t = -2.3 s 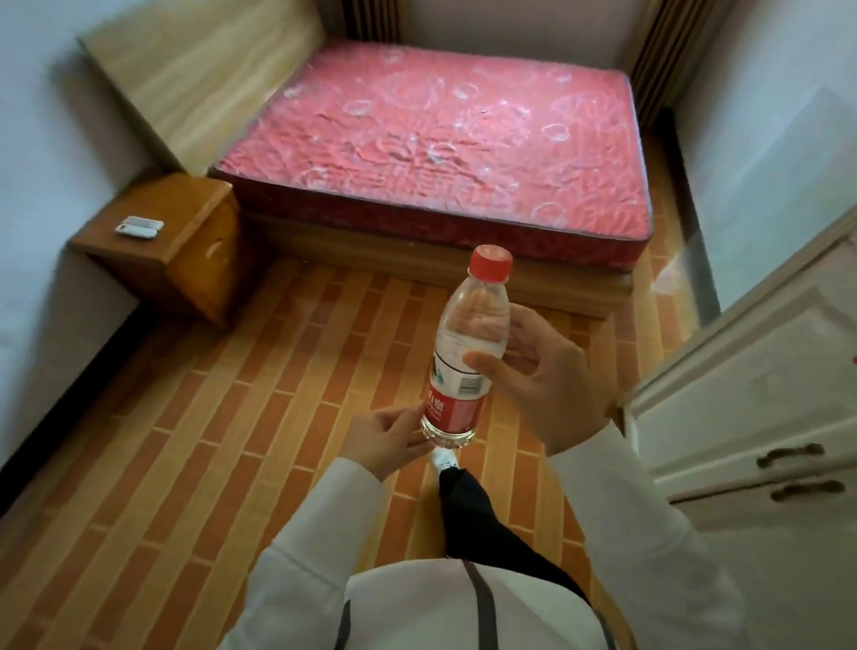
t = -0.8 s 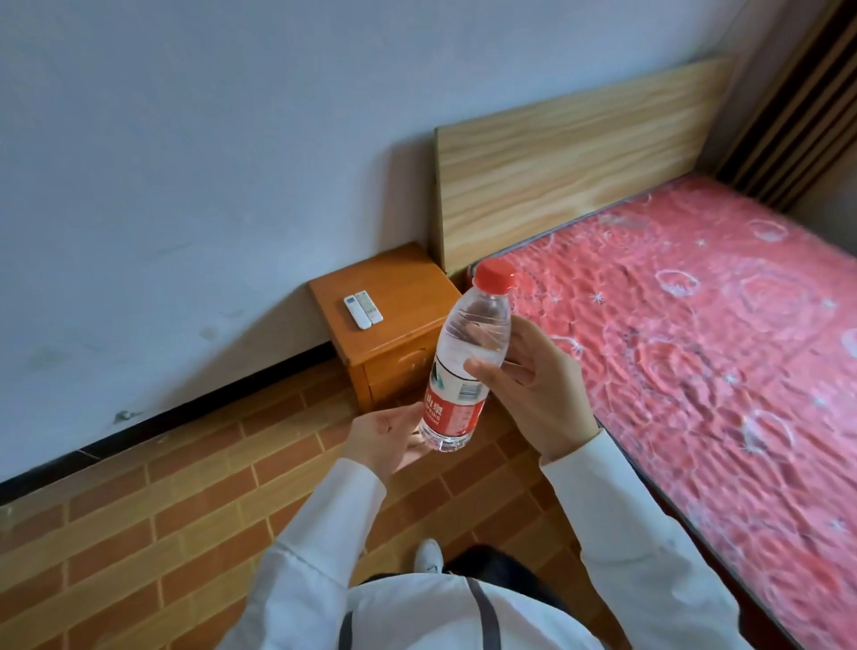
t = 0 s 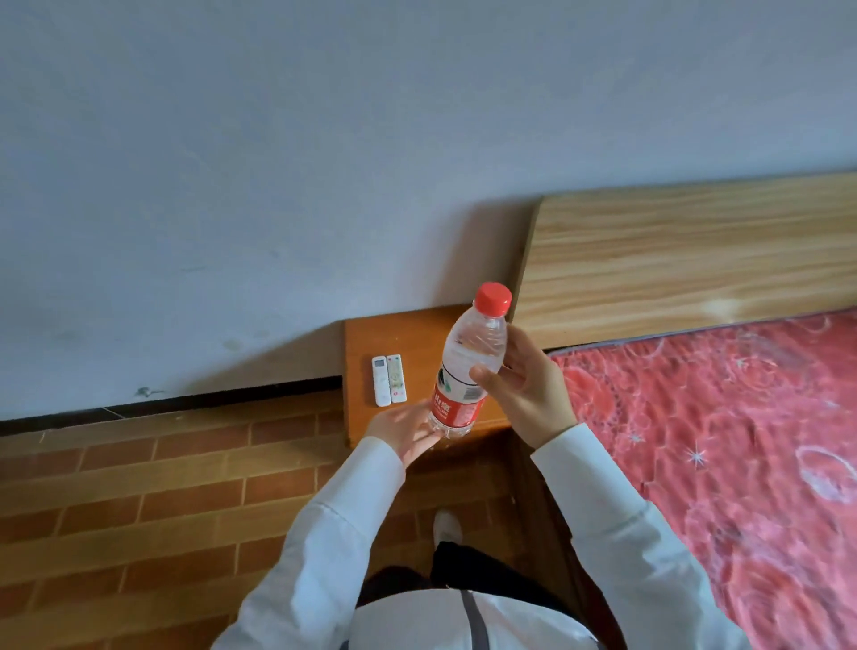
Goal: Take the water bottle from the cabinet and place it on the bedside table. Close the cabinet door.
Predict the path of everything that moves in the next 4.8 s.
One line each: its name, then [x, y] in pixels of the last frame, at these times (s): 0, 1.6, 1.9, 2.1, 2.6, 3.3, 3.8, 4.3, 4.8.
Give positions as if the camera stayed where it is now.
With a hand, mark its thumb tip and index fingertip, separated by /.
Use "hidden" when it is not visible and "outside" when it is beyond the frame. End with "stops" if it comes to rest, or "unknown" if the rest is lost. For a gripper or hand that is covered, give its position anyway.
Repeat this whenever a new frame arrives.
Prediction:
clear water bottle with red cap and label: [467, 362] [423, 348] [421, 345] [426, 352] stops
left hand: [442, 398]/[433, 400] [416, 379]/[413, 374] [416, 371]/[411, 371] [408, 376]/[404, 373] [396, 354]/[390, 338] [383, 330]/[380, 308] [344, 331]/[341, 308] [193, 465]/[174, 439] outside
right hand: [470, 366]/[486, 324] [430, 356]/[429, 334] [429, 360]/[430, 337] [436, 367]/[439, 347] [453, 334]/[459, 316] [481, 314]/[486, 288] [451, 313]/[455, 282] [317, 358]/[305, 328] outside

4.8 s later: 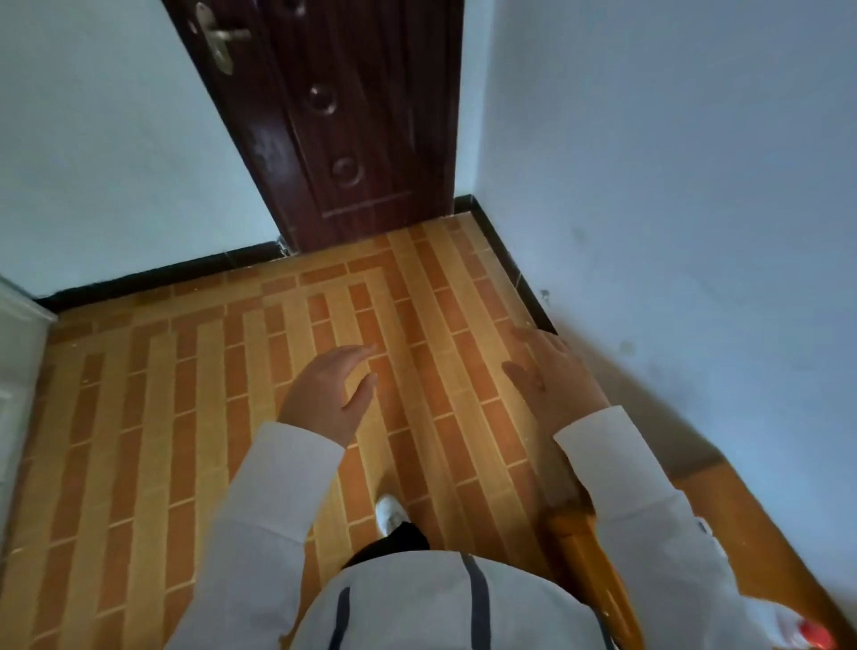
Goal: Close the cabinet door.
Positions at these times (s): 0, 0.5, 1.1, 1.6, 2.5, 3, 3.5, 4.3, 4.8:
left hand: [372, 374]/[376, 347] [172, 312]/[170, 289] [44, 225]/[31, 209] outside outside outside outside outside outside
right hand: [505, 358]/[510, 326] [302, 265]/[302, 239] [150, 162]/[144, 148] [49, 122]/[36, 112] outside outside outside outside outside

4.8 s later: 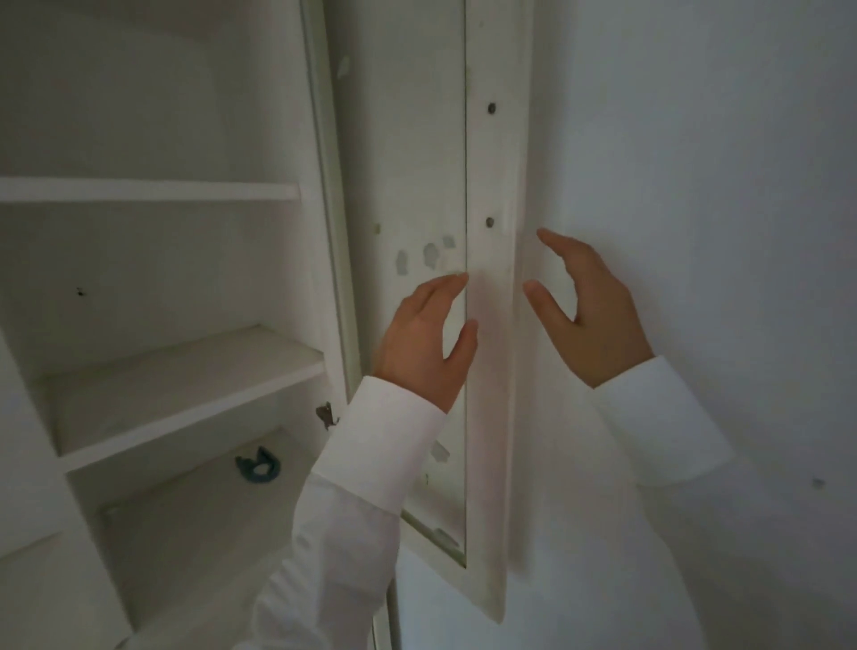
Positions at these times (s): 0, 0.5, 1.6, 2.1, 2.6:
white cabinet door with glass pane: [423, 241] [416, 243] [262, 273] [197, 270] [185, 267]
left hand: [470, 319]/[462, 275] [488, 350]/[472, 295] [221, 427]/[180, 383] [74, 427]/[13, 385] [31, 398]/outside
right hand: [531, 279]/[543, 231] [520, 277]/[514, 239] [202, 359]/[213, 267] [58, 372]/[71, 282] [32, 353]/[39, 272]

